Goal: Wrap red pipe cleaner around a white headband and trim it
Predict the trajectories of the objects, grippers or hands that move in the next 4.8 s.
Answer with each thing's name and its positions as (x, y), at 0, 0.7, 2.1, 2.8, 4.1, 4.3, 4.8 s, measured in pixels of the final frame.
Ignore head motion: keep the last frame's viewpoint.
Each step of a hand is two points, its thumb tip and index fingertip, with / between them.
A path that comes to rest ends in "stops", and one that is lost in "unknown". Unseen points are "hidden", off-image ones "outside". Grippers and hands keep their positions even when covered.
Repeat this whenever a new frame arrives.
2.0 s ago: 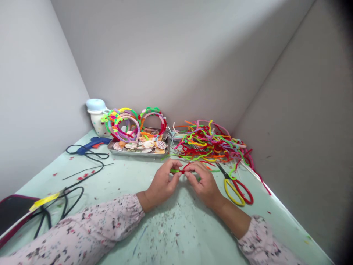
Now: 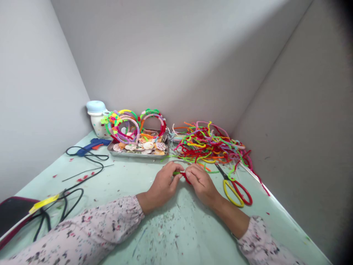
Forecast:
thin white headband with green wrapping: (177, 172) (175, 163) (177, 160) stops
left hand: (181, 175)/(185, 173) (175, 166)/(179, 166) (178, 170)/(182, 172) (177, 175)/(181, 175) (177, 175)/(180, 177) (175, 176)/(180, 175) (177, 173)/(181, 172)
right hand: (188, 172)/(188, 180) (186, 176)/(182, 173) (188, 170)/(185, 168) stops

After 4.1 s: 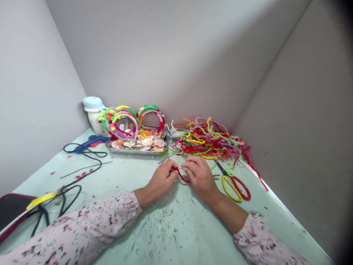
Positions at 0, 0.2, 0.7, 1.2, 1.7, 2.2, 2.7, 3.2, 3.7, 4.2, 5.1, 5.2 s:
red pipe cleaner: (182, 177) (182, 177) (183, 175) (184, 175) (185, 175) (186, 174) (190, 173) (196, 162) (201, 170) (202, 167) stops
thin white headband with green wrapping: (176, 155) (176, 155) (175, 156) (176, 156) (176, 156) (176, 156) (174, 156) (170, 166) (173, 168) stops
right hand: (185, 168)/(181, 166) (186, 167)/(181, 165) (186, 166)/(183, 164) (186, 166)/(183, 164) (187, 167)/(183, 165) (186, 168)/(182, 167) (186, 175)/(186, 165) (181, 184)/(178, 178) (183, 172)/(180, 169) (185, 169)/(183, 170) stops

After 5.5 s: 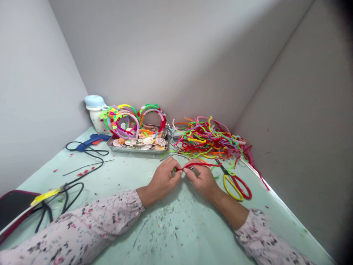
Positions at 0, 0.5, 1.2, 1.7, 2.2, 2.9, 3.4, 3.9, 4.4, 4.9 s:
red pipe cleaner: (201, 164) (199, 162) (195, 159) (194, 158) (194, 158) (193, 158) (188, 156) (187, 156) stops
right hand: (186, 170)/(184, 172) (186, 168)/(184, 172) (186, 168)/(186, 173) (187, 168)/(186, 173) (187, 168)/(186, 172) (187, 169)/(186, 172) (188, 168)/(188, 166) (186, 168)/(185, 166) stops

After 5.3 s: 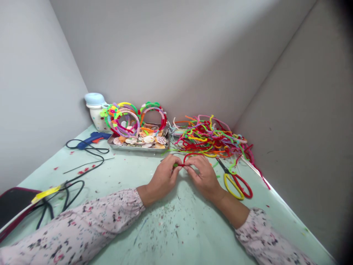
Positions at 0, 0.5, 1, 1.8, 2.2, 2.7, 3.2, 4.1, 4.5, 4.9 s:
red pipe cleaner: (188, 155) (188, 155) (183, 166) stops
right hand: (186, 167)/(184, 165) (186, 168)/(184, 164) (186, 167)/(183, 166) (187, 166)/(184, 169) (187, 166)/(184, 169) (186, 167)/(185, 172) (186, 167)/(184, 171) (187, 165)/(184, 170) (187, 166)/(185, 173) (187, 165)/(184, 168)

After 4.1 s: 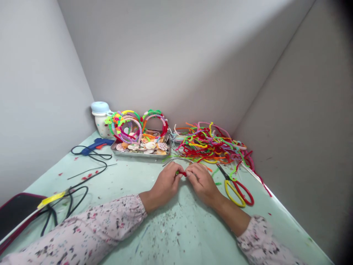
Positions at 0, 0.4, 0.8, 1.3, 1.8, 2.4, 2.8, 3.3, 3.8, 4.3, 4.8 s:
thin white headband with green wrapping: (178, 172) (178, 172) (178, 172) (179, 172) (179, 158) (177, 157) (178, 157) (178, 158) (177, 159) (177, 160) (186, 169)
left hand: (180, 174)/(184, 175) (180, 176)/(185, 176) (181, 174)/(185, 174) (181, 176)/(185, 176) (179, 175)/(185, 175) (178, 170)/(183, 170) (179, 171)/(183, 171) (179, 171)/(184, 170) (177, 169)/(182, 168) (177, 170)/(182, 170) (180, 171)/(184, 173)
right hand: (188, 172)/(185, 176) (189, 172)/(187, 179) (189, 171)/(185, 175) (188, 172)/(187, 180) (194, 168)/(193, 172) (187, 173)/(183, 172) (185, 175)/(182, 174) (185, 177)/(182, 177) (183, 182)/(184, 186) (182, 178)/(181, 177) (184, 180)/(188, 188)

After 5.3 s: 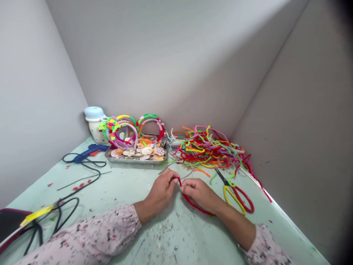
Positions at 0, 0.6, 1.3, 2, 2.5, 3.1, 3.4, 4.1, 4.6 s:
red pipe cleaner: (193, 205) (190, 200) (183, 193) (186, 195) (189, 201) (192, 201) (190, 201) (192, 201) (194, 201)
thin white headband with green wrapping: (183, 177) (181, 174) (181, 174) (177, 168) stops
right hand: (183, 189)/(188, 195) (184, 181)/(183, 192) (186, 184)/(182, 184) stops

